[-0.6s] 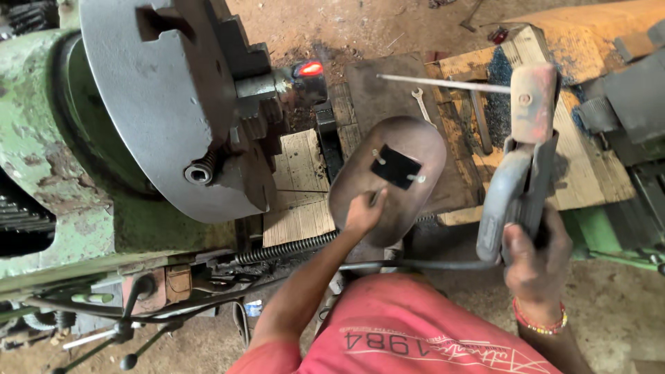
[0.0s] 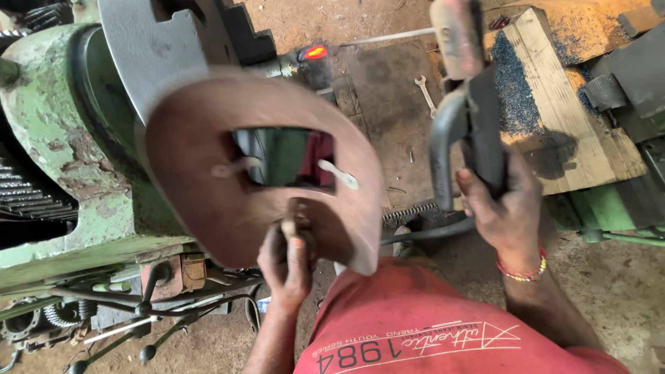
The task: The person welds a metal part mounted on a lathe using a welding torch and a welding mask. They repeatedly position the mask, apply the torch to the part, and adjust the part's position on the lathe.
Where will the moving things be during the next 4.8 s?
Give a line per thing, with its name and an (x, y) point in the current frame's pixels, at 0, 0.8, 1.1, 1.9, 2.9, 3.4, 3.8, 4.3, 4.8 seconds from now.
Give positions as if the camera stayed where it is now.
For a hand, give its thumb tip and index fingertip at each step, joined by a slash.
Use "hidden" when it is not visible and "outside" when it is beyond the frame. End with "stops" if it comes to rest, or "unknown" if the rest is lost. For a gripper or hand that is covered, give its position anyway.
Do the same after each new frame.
brown handheld welding mask: (268, 168) (340, 139) (368, 140) (358, 140) (379, 153) (411, 176) stops
welding torch (electrode holder with rod): (470, 104) hidden hidden hidden (549, 174) (548, 198) (508, 143) (452, 117) (449, 115)
large grey lathe chuck: (171, 47) (171, 47) (171, 47) (171, 47) (171, 47) (171, 47) (171, 47) (188, 65) (186, 77)
left hand: (298, 239)/(305, 228) (328, 219)/(335, 206) (345, 223)/(344, 215) (340, 221)/(343, 221) (378, 187)/(371, 185) (418, 185)/(403, 197) (265, 216)/(257, 210) (193, 202)/(208, 210) (144, 131)/(172, 156)
right hand: (462, 171)/(475, 154) (432, 169)/(454, 152) (440, 175)/(453, 161) (439, 175)/(450, 161) (508, 214)/(524, 209) (512, 247)/(529, 235) (484, 197)/(493, 194) (440, 171)/(449, 156) (437, 168)/(447, 151)

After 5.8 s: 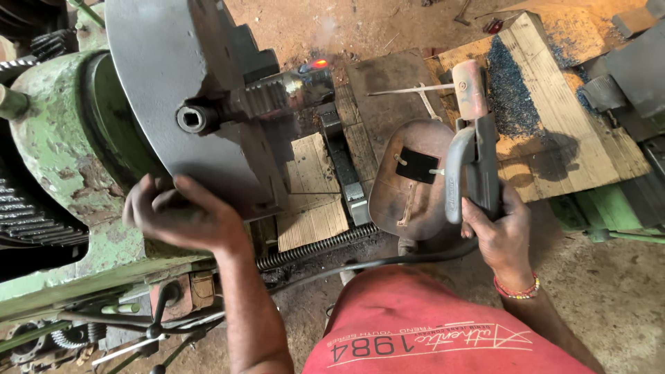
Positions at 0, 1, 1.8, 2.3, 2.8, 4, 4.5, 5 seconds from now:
brown handheld welding mask: (417, 181) (411, 167) (174, 195) (287, 157) (361, 156) (346, 152) stops
welding torch (electrode holder with rod): (475, 143) (553, 139) (438, 100) (448, 111) hidden hidden hidden hidden
large grey lathe chuck: (195, 109) (168, 127) stops
left hand: (172, 190)/(144, 192) (409, 170)/(403, 184) (236, 255)/(254, 234) (311, 234)/(317, 233) (349, 238)/(346, 236) (339, 233)/(339, 229) stops
right hand: (464, 201)/(471, 187) (533, 205)/(537, 204) (445, 168)/(451, 154) (440, 166)/(448, 149) (439, 181)/(448, 169) (452, 170)/(455, 146) (451, 165)/(456, 147) (450, 174)/(457, 152)

